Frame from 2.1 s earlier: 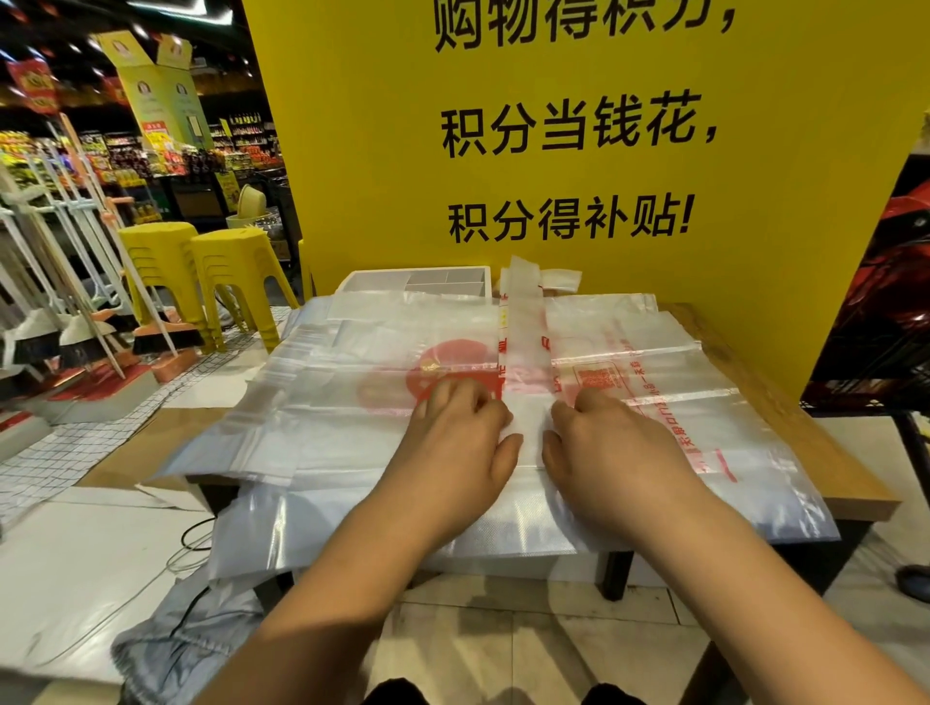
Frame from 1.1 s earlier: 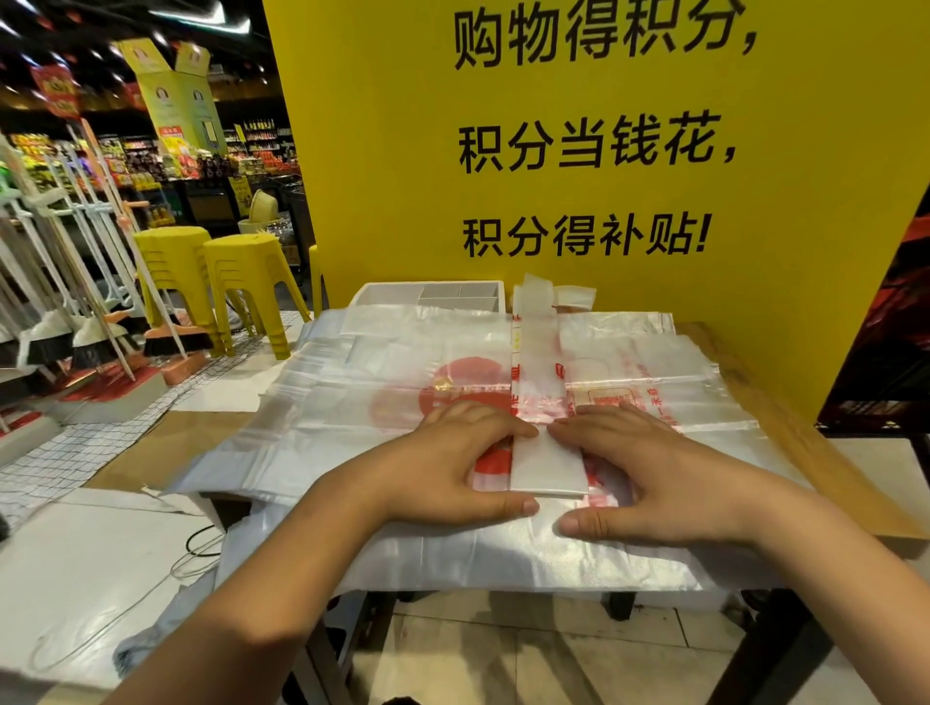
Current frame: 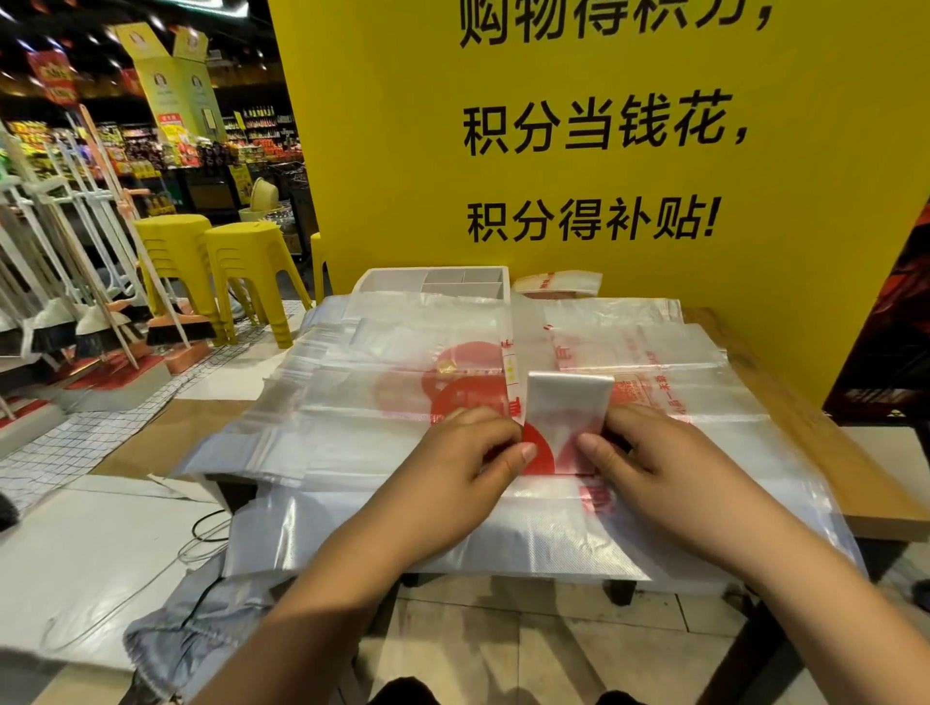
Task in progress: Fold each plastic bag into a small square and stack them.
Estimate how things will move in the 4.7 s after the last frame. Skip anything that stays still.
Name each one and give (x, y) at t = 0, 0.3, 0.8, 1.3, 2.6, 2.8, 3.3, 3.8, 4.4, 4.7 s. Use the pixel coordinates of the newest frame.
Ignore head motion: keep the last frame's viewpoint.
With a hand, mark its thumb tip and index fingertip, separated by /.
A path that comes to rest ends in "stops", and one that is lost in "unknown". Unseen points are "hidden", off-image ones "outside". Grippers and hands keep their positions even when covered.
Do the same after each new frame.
clear plastic bag with red print: (559, 407) (545, 403) (533, 402) (530, 407) (545, 463) (542, 461) (538, 418) (535, 418) (527, 420) (530, 429)
left hand: (532, 446)/(527, 461) (525, 436)/(523, 382) (531, 442)/(528, 416) (535, 460)/(527, 420) (507, 449)/(523, 423) (505, 458)/(517, 430) (509, 452)/(494, 482) (518, 460)/(492, 467) (518, 442)/(519, 398) (522, 455)/(524, 421)
right hand: (577, 436)/(579, 451) (561, 431)/(569, 408) (560, 432)/(550, 388) (560, 460)/(541, 403) (571, 517)/(549, 483) (570, 508)/(548, 476) (545, 446)/(535, 439) (547, 446)/(542, 421) (546, 437)/(542, 394) (546, 450)/(540, 404)

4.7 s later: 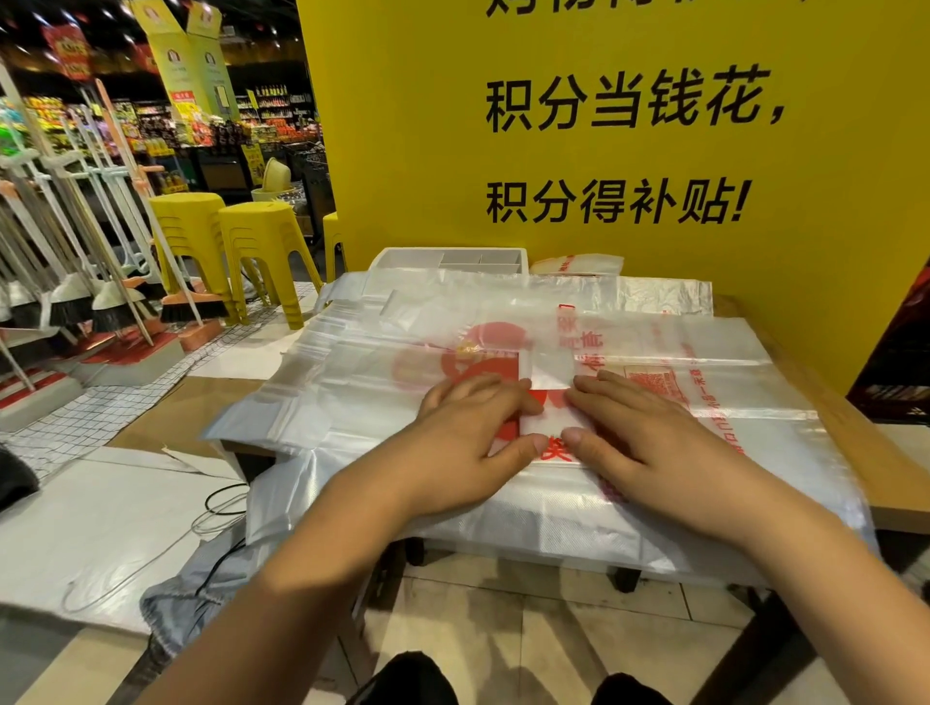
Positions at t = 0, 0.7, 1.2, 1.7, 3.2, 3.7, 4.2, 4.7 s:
clear plastic bag with red print: (551, 410) (564, 428) (567, 388) (555, 406) (555, 408) (561, 392) (570, 312) (557, 244)
left hand: (542, 435)/(544, 402) (545, 468)/(549, 402) (538, 401)/(531, 407) (540, 398)/(535, 385) (517, 411)/(530, 373) (527, 344)/(539, 332) (542, 332)/(533, 319) (531, 413)/(521, 399)
right hand: (568, 431)/(560, 386) (578, 486)/(564, 397) (589, 406)/(589, 415) (574, 405)/(569, 396) (574, 420)/(560, 383) (580, 350)/(578, 334) (592, 303)/(600, 310) (566, 247)/(592, 244)

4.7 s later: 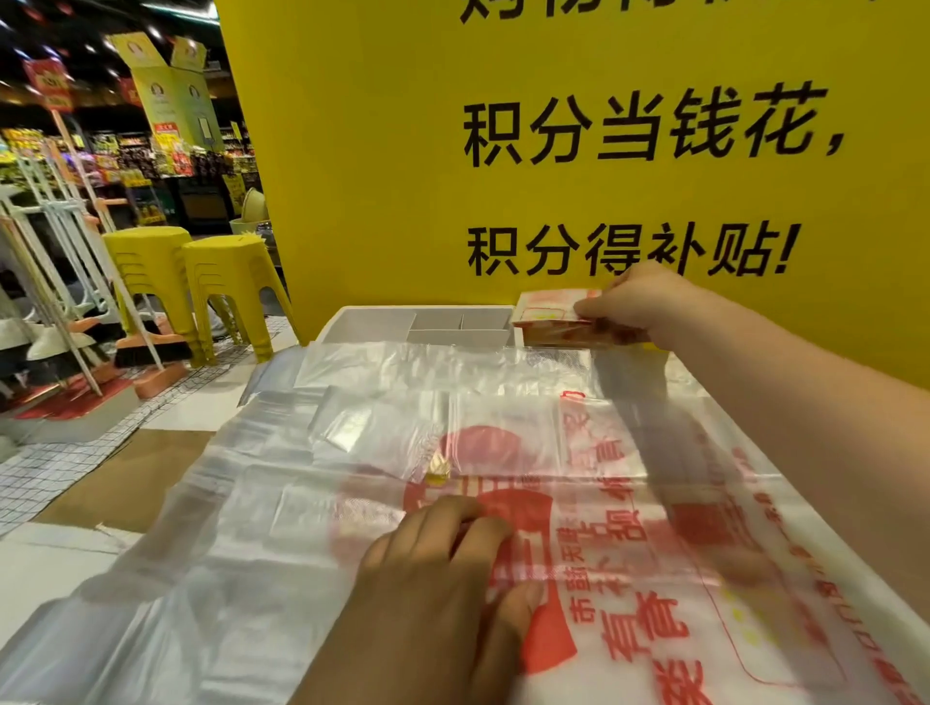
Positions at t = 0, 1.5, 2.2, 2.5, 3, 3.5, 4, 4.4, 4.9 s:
clear plastic bag with red print: (530, 545) (530, 545) (516, 546) (508, 528) (514, 529) (526, 520) (523, 529) stops
left hand: (540, 607)/(522, 559) outside/(497, 695) outside (132, 697)/(192, 671) outside/(499, 666) outside/(494, 641) outside/(455, 629) outside/(455, 629) outside/(456, 626)
right hand: (570, 308)/(601, 303) outside outside outside (684, 704)/(704, 680) outside/(909, 566) outside/(714, 597) outside/(747, 599) outside/(732, 598)

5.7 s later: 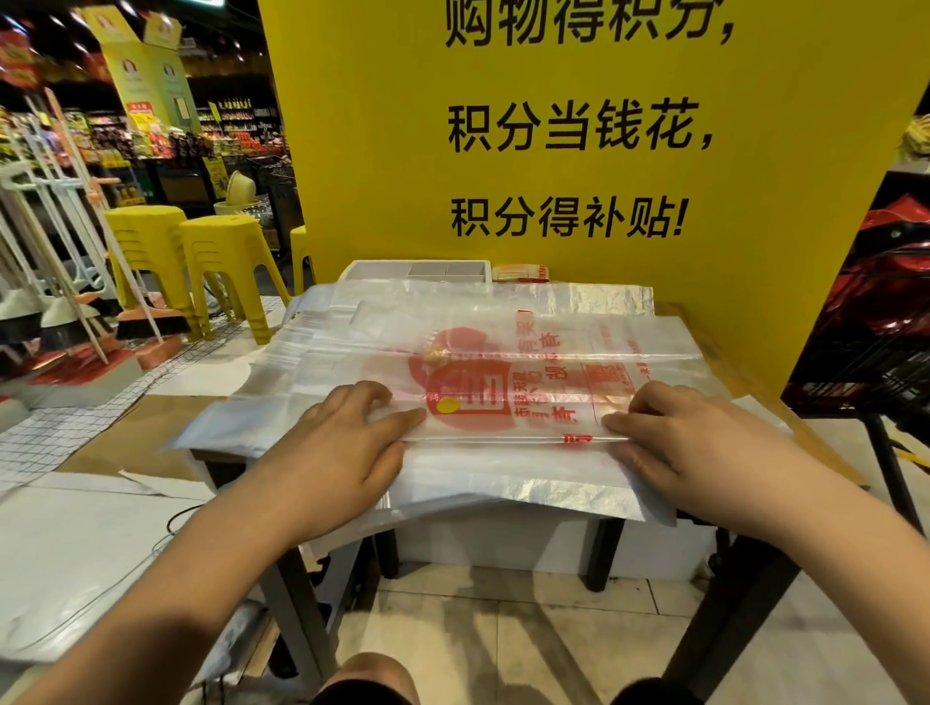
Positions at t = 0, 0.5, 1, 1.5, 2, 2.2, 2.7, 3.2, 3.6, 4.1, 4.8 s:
clear plastic bag with red print: (491, 381) (497, 379) (493, 364) (492, 362) (492, 360) (490, 359) (494, 362) (494, 359) (494, 359) (492, 402) (491, 404)
left hand: (402, 441)/(426, 402) (400, 380)/(412, 380) (407, 352)/(396, 362) (410, 343)/(411, 341) (450, 386)/(462, 354) (449, 383)/(460, 354) (408, 382)/(408, 353) (423, 386)/(450, 355) (408, 384)/(426, 376) (378, 369)/(357, 343) (379, 368)/(382, 350)
right hand: (610, 440)/(598, 421) (602, 392)/(615, 394) (584, 358)/(617, 371) (573, 354)/(612, 367) (572, 340)/(578, 328) (526, 385)/(516, 351) (609, 384)/(614, 356) (557, 396)/(549, 351) (562, 384)/(554, 381) (574, 430)/(550, 403) (573, 429)/(551, 404)

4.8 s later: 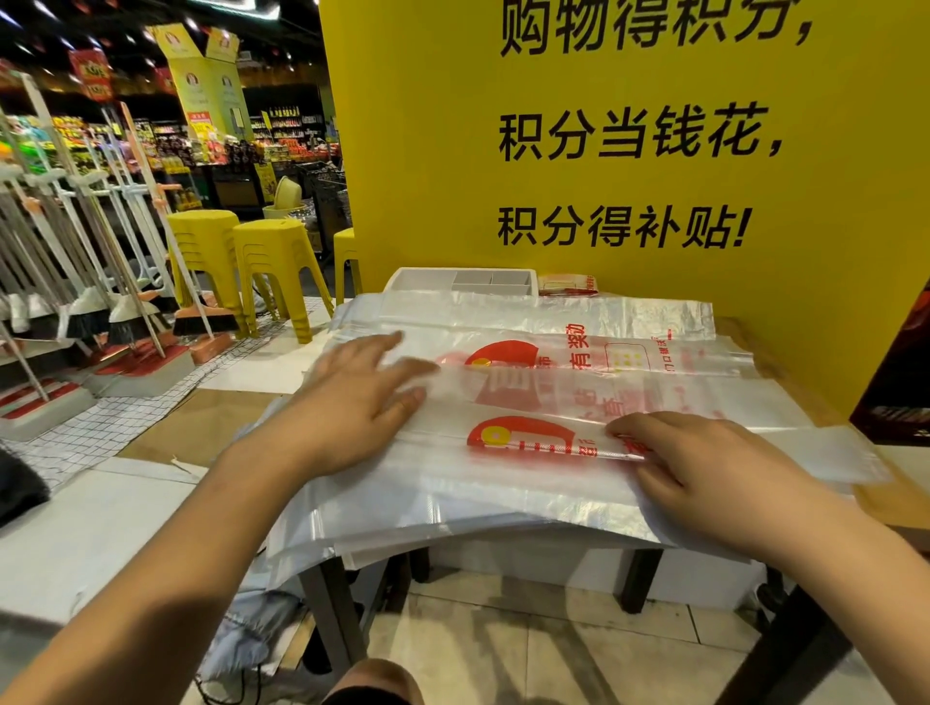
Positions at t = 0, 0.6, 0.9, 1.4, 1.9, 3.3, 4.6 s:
clear plastic bag with red print: (542, 422) (540, 418) (543, 412) (546, 378) (537, 392) (554, 388) (571, 488)
left hand: (430, 381)/(431, 361) (451, 374)/(433, 321) (478, 444)/(495, 410) (493, 360)/(481, 354) (503, 391)/(514, 361) (488, 410)/(523, 385) (555, 518)/(554, 473)
right hand: (630, 453)/(605, 424) (628, 454)/(601, 424) (624, 440)/(612, 431) (596, 377)/(606, 356) (558, 395)/(540, 368) (680, 399)/(674, 363) (628, 644)/(595, 580)

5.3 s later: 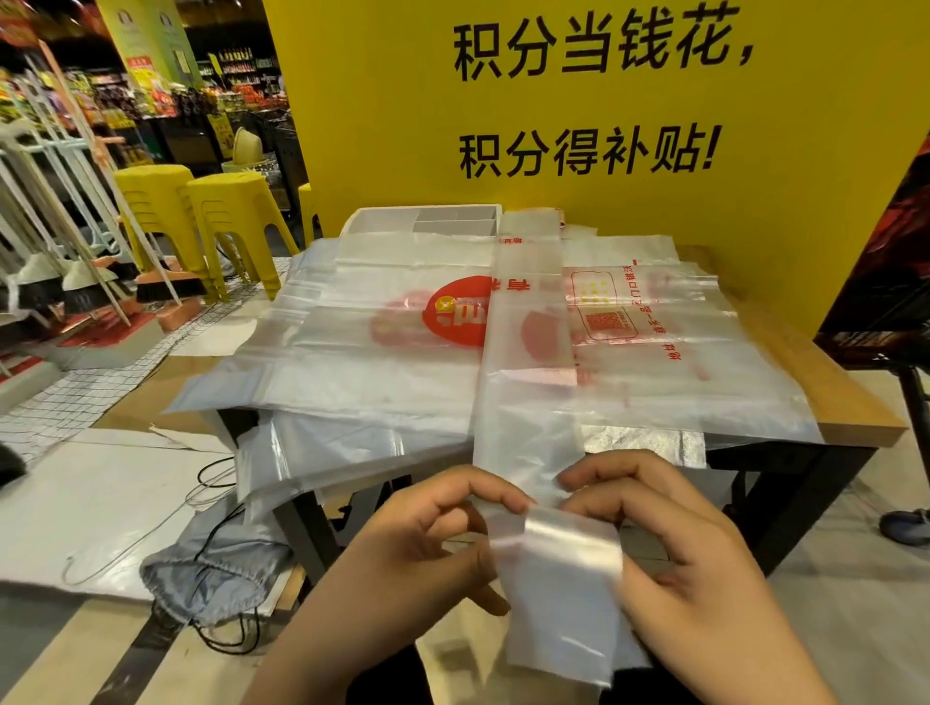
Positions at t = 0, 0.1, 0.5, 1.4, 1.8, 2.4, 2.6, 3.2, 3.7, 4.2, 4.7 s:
clear plastic bag with red print: (526, 407) (529, 408) (535, 387) (540, 385) (545, 384) (560, 377) (559, 367) (561, 344) (567, 329) (559, 325) (550, 317)
left hand: (520, 549)/(530, 522) (524, 542)/(532, 526) (541, 490)/(524, 504) (538, 478)/(529, 442) (545, 509)/(540, 431) (509, 443)/(554, 412) (510, 444)/(552, 414) (531, 424)/(545, 401) (541, 372)/(529, 384) (543, 351)/(534, 311) (531, 359)/(529, 336)
right hand: (572, 543)/(560, 529) (574, 558)/(553, 529) (561, 479)/(578, 518) (564, 498)/(579, 426) (585, 502)/(593, 428) (607, 484)/(601, 413) (599, 559)/(605, 412) (589, 424)/(562, 402) (582, 371)/(575, 377) (581, 341)/(600, 309) (574, 349)/(563, 311)

